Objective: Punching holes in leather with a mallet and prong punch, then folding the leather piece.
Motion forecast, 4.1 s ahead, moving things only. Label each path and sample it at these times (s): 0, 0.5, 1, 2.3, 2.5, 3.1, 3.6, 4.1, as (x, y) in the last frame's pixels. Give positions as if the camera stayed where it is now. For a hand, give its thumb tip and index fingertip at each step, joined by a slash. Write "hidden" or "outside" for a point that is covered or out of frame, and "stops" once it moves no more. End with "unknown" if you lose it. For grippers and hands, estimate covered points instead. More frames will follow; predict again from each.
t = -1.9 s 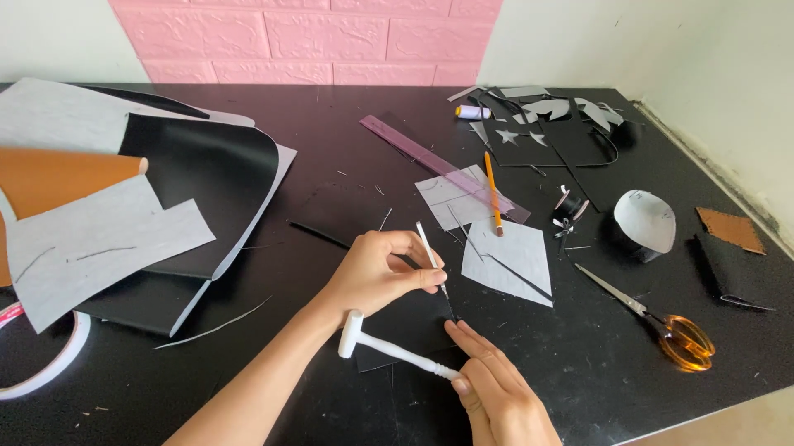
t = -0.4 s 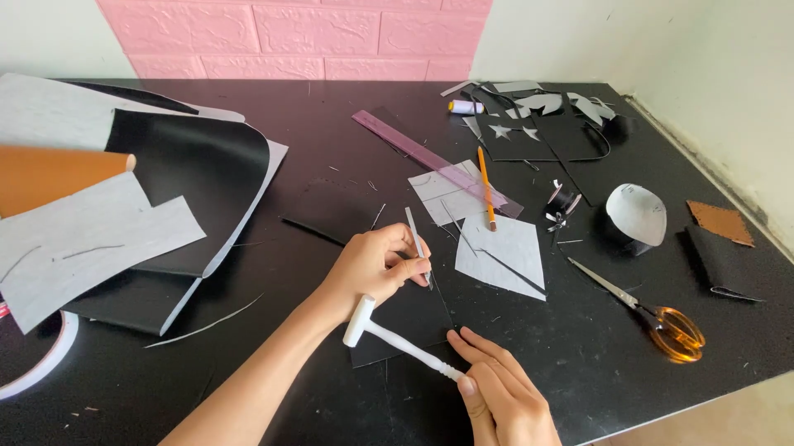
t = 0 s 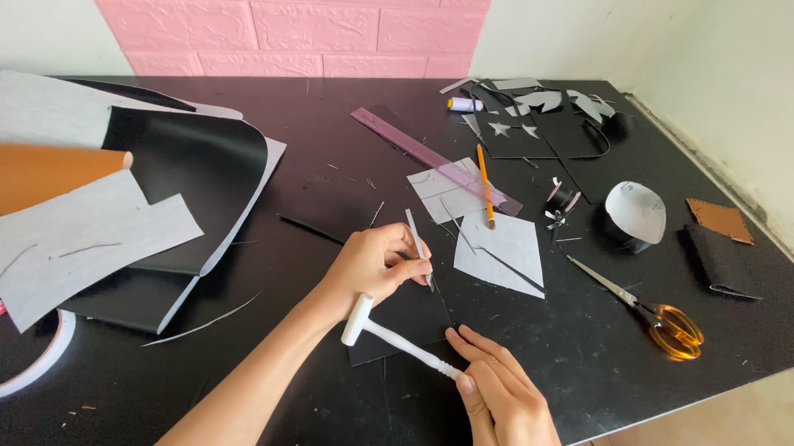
metal prong punch: (419, 249) (423, 250) (442, 258) (451, 265) stops
left hand: (429, 266)/(425, 262) (432, 264)/(424, 264) (443, 275)/(432, 270) (449, 284)/(439, 271) (448, 287)/(441, 276) (449, 289)/(438, 282) stops
right hand: (461, 372)/(460, 399) (463, 372)/(462, 400) (459, 372)/(456, 395) (461, 372)/(454, 392) (466, 367)/(443, 354) (470, 371)/(447, 342) stops

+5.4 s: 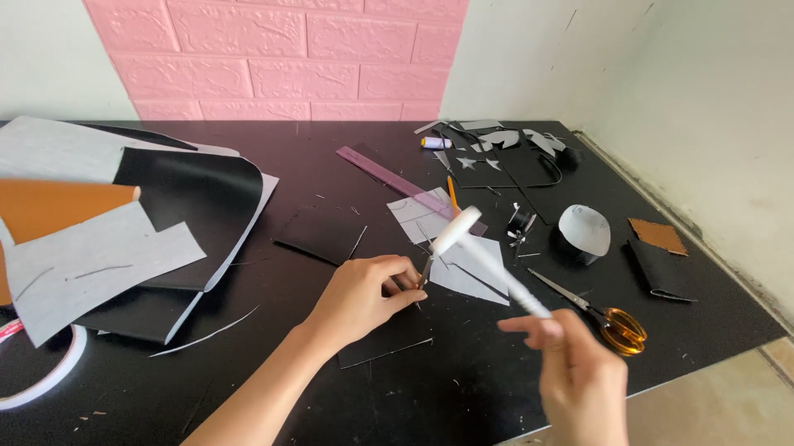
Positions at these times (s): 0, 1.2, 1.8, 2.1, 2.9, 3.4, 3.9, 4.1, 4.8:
white mallet: (496, 269) (486, 307) stops
metal prong punch: (424, 275) (390, 250) (391, 256) (394, 257) (394, 249) (373, 239) (376, 236) (377, 237) (379, 242)
black leather piece: (390, 334) (390, 334) (390, 334) (390, 334) (390, 334) (383, 323) (397, 317) (397, 317) (431, 308)
left hand: (423, 297)/(413, 292) (404, 266)/(403, 265) (399, 270)/(397, 275) (400, 273)/(397, 275) (407, 262)/(378, 281) (401, 290)/(371, 274) (412, 275)/(369, 265) (411, 275)/(368, 266) (418, 289)/(364, 274)
right hand: (553, 321)/(510, 329) (518, 348)/(508, 343) (508, 353)/(507, 340) (487, 354)/(495, 326) (413, 348)/(415, 314) (438, 322)/(425, 313) (441, 311)/(431, 314) (439, 313)/(431, 311) (489, 300)/(477, 286)

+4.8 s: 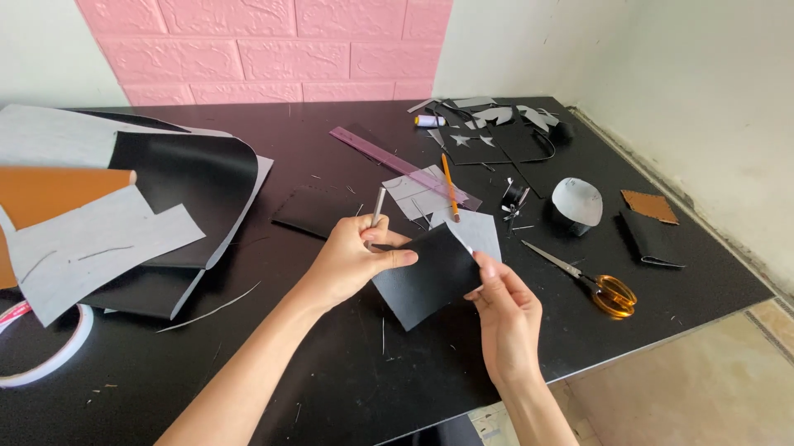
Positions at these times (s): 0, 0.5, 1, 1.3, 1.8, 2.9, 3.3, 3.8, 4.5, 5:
metal prong punch: (376, 214) (381, 220) (374, 216) (375, 218) (379, 220) (375, 221) (370, 229) (389, 237) (404, 264) (385, 283)
black leather piece: (428, 275) (448, 265) (449, 251) (451, 253) (454, 251) (421, 282) (394, 301) (392, 299) (398, 308) (398, 308)
left hand: (415, 259)/(362, 246) (419, 262)/(364, 246) (415, 248)/(358, 246) (414, 248)/(359, 247) (412, 242)/(363, 246) (418, 269)/(356, 241) (388, 286)/(349, 249) (390, 291)/(378, 272) (384, 282)/(368, 280) (390, 320)/(351, 293)
right hand: (485, 267)/(473, 255) (457, 276)/(468, 303) (434, 292)/(458, 315) (436, 289)/(443, 316) (430, 296)/(452, 316) (450, 279)/(456, 302) (435, 291)/(434, 291) (426, 299)/(433, 285) (432, 304)/(432, 282) (438, 308)/(435, 287)

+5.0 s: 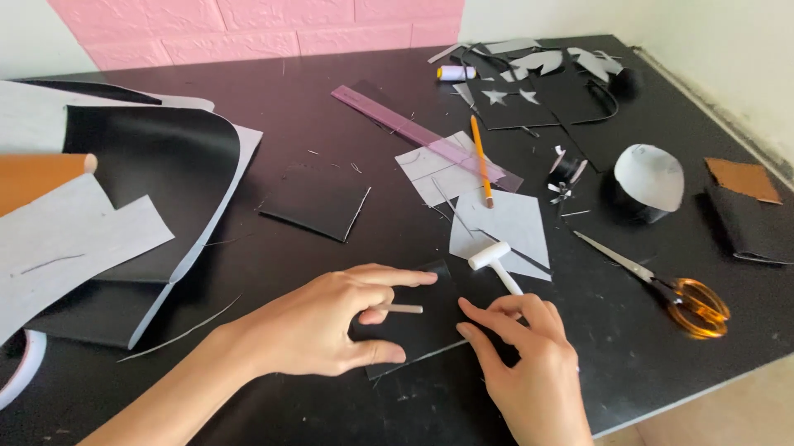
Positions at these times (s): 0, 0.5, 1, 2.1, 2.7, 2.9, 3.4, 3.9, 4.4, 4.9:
metal prong punch: (395, 307) (392, 309) (372, 325) (418, 219) (387, 232) (369, 216) (380, 243) (375, 367) (376, 351) (415, 295)
black leather piece: (413, 325) (413, 325) (413, 325) (416, 317) (475, 381) (478, 412) (392, 354) (407, 351) (419, 359) (419, 359)
left hand: (402, 356)/(347, 325) (388, 368)/(348, 322) (345, 318)/(405, 289) (445, 276)/(403, 263) (473, 260)/(373, 294) (491, 269)/(387, 322) (415, 281)/(374, 294) (394, 386)/(337, 402) (389, 393)/(341, 400) (413, 266)/(409, 328)
right hand: (465, 329)/(461, 301) (477, 329)/(455, 312) (481, 348)/(468, 325) (459, 328)/(480, 310) (522, 312)/(525, 337) (532, 329)/(521, 346) (430, 332)/(436, 330) (430, 332)/(439, 327) (436, 338)/(434, 311) (444, 344)/(444, 311)

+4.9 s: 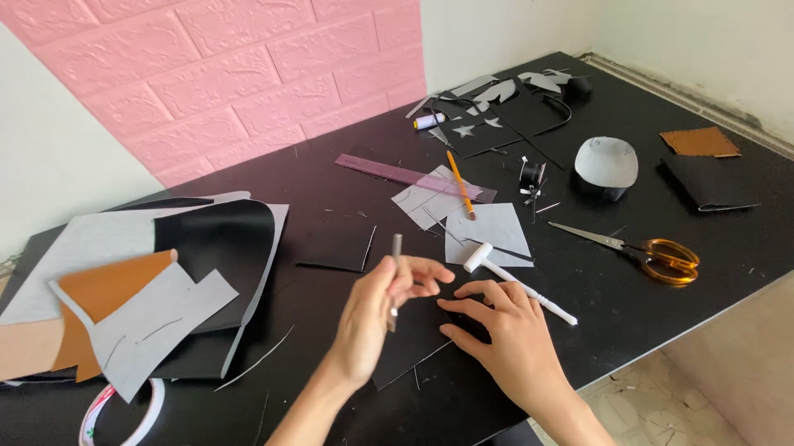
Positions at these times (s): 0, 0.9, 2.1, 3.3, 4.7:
metal prong punch: (395, 282) (413, 283) (412, 279) (401, 279) (409, 284)
left hand: (388, 264)/(396, 305) (408, 276)/(427, 292) (418, 278)/(430, 283) (403, 277)/(417, 288) (413, 282)/(425, 294)
right hand: (446, 329)/(441, 305) (451, 331)/(451, 318) (451, 332)/(439, 312) (450, 331)/(444, 310) (451, 336)/(454, 328)

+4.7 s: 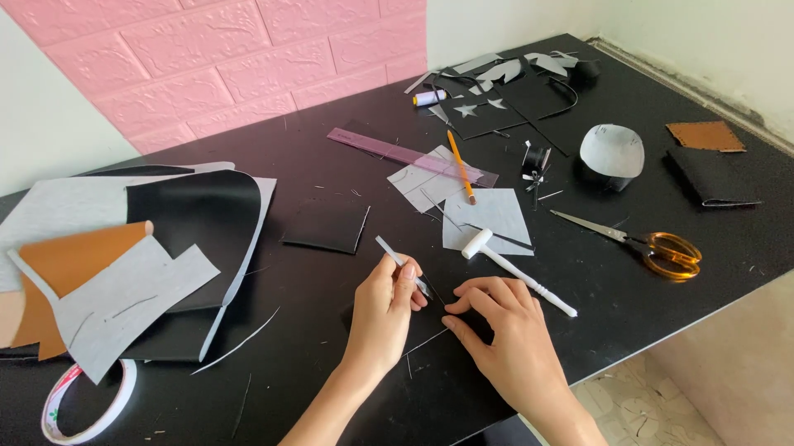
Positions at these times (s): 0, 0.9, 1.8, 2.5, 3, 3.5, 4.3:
metal prong punch: (404, 268) (400, 264) (400, 264) (403, 265) (400, 263) (360, 254) (375, 249)
left hand: (409, 266)/(421, 279) (400, 262)/(416, 273) (400, 265)/(418, 278) (402, 265)/(418, 280) (403, 262)/(421, 272) (365, 248)/(368, 274) (394, 270)/(388, 263)

